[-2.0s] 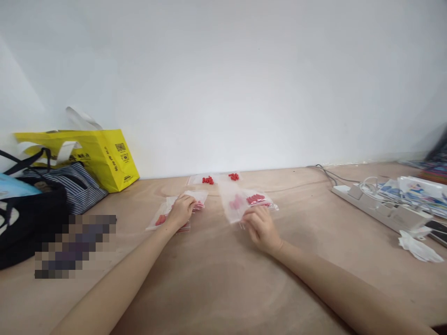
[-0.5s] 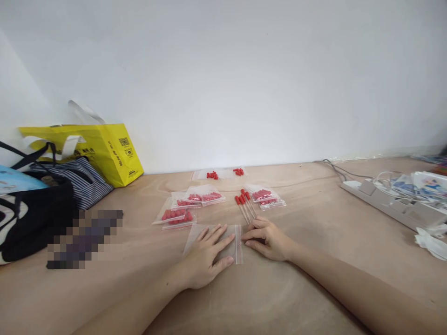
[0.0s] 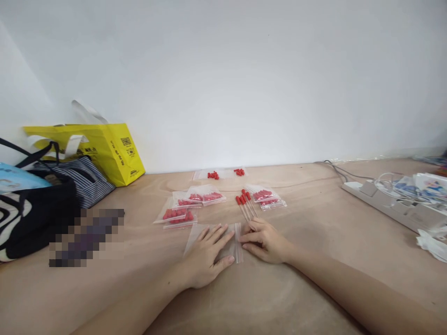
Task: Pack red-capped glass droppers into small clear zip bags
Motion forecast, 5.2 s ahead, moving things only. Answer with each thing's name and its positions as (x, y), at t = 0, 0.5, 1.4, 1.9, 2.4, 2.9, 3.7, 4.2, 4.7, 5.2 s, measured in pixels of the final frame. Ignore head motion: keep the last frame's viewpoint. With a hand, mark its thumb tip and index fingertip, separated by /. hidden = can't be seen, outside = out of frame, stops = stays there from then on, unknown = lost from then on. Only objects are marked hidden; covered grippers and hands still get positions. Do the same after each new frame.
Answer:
clear zip bag: (215, 243) (219, 243) (223, 242) (225, 242) (225, 242) (224, 241) stops
red-capped glass dropper: hidden hidden hidden hidden hidden hidden (260, 219) (259, 217) (259, 226) (230, 244)
red-capped glass dropper: hidden hidden hidden hidden hidden hidden (258, 225) (267, 232) (267, 226) (267, 226)
left hand: (233, 259)/(236, 234) (235, 258)/(235, 225) (221, 253)/(225, 227) (223, 252)/(227, 228) (223, 253)/(226, 229) (223, 253)/(227, 228) (226, 249)/(228, 225) stops
right hand: (244, 248)/(237, 245) (249, 254)/(237, 257) (244, 262)/(235, 249) (239, 202)/(238, 198) unknown

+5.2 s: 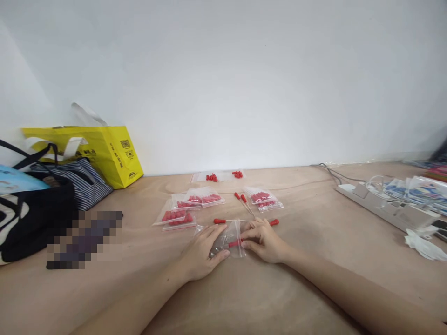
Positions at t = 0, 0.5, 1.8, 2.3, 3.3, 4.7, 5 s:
red-capped glass dropper: (229, 245) (221, 243) (222, 242) (222, 241) (222, 243) (221, 240) (222, 239)
red-capped glass dropper: (269, 224) (260, 228) (230, 229) (221, 236) (221, 237) (224, 232) (225, 232)
red-capped glass dropper: (228, 221) (228, 221) (228, 221) (228, 221) (243, 201) (244, 241) (233, 240)
left hand: (226, 250)/(229, 227) (215, 246)/(218, 234) (209, 254)/(215, 230) stops
right hand: (242, 244)/(236, 244) (270, 224)/(268, 219) (237, 231)/(237, 228) (245, 221)/(246, 220) (244, 201)/(243, 197) (259, 249)/(256, 240) (244, 240)/(245, 240)

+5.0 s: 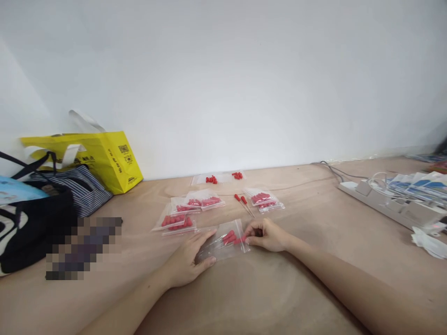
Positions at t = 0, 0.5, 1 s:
red-capped glass dropper: (233, 244) (224, 244) (224, 245)
right hand: (245, 243)/(246, 243) (242, 231)/(242, 235) (233, 197)/(237, 196)

